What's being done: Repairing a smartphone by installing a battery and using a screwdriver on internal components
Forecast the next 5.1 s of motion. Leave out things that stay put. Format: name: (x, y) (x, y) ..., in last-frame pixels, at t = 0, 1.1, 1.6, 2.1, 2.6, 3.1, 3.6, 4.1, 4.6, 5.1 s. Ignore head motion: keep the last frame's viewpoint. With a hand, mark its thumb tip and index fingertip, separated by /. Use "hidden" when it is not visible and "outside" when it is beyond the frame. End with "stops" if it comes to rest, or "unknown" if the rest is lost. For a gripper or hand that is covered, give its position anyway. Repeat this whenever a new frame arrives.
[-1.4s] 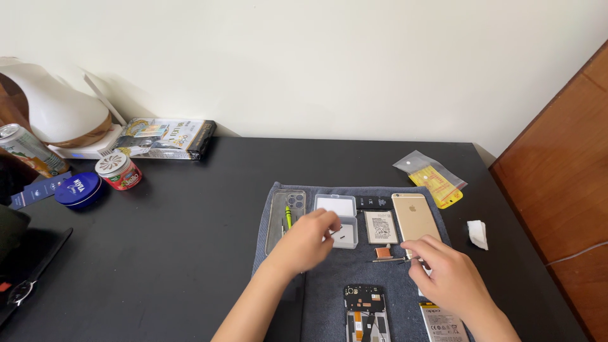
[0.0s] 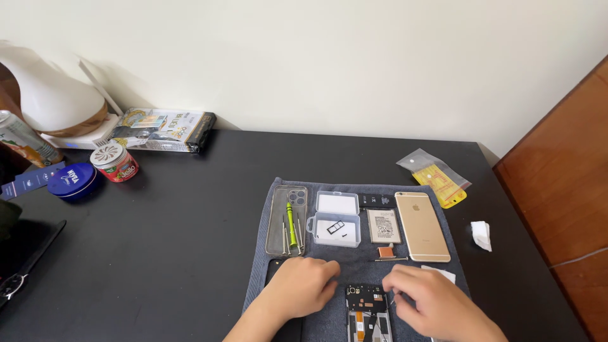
right hand: (397, 296)/(390, 297) (386, 296)/(389, 304) (389, 298)/(378, 294) (391, 296)/(381, 294) (387, 296)/(391, 301) (390, 299)/(382, 300) (386, 302)/(384, 302) (391, 295)/(382, 293) stops

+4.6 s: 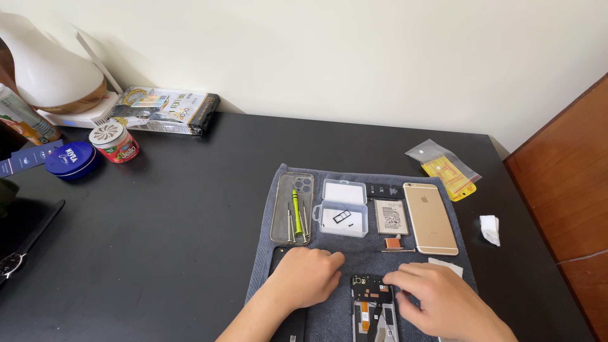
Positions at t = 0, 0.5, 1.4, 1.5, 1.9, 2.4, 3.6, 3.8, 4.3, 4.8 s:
small thin precision screwdriver: (396, 290) (392, 287) (390, 285) (390, 285) (394, 288) (396, 291) (399, 294) (406, 289) (408, 279) (408, 278)
left hand: (336, 272)/(326, 271) (337, 273)/(327, 271) (339, 273)/(328, 271) (339, 273)/(328, 272) (339, 273)/(328, 272) (339, 273)/(328, 272) (339, 274)/(328, 273) (347, 276)/(338, 277) (381, 305)/(384, 302) (392, 304)/(394, 301)
right hand: (399, 292)/(386, 287) (397, 289)/(387, 285) (394, 287)/(388, 283) (395, 288)/(388, 285) (397, 290)/(386, 284) (405, 292)/(385, 287) (403, 291)/(383, 279) (412, 286)/(391, 274) (417, 275)/(401, 262) (419, 274)/(402, 261)

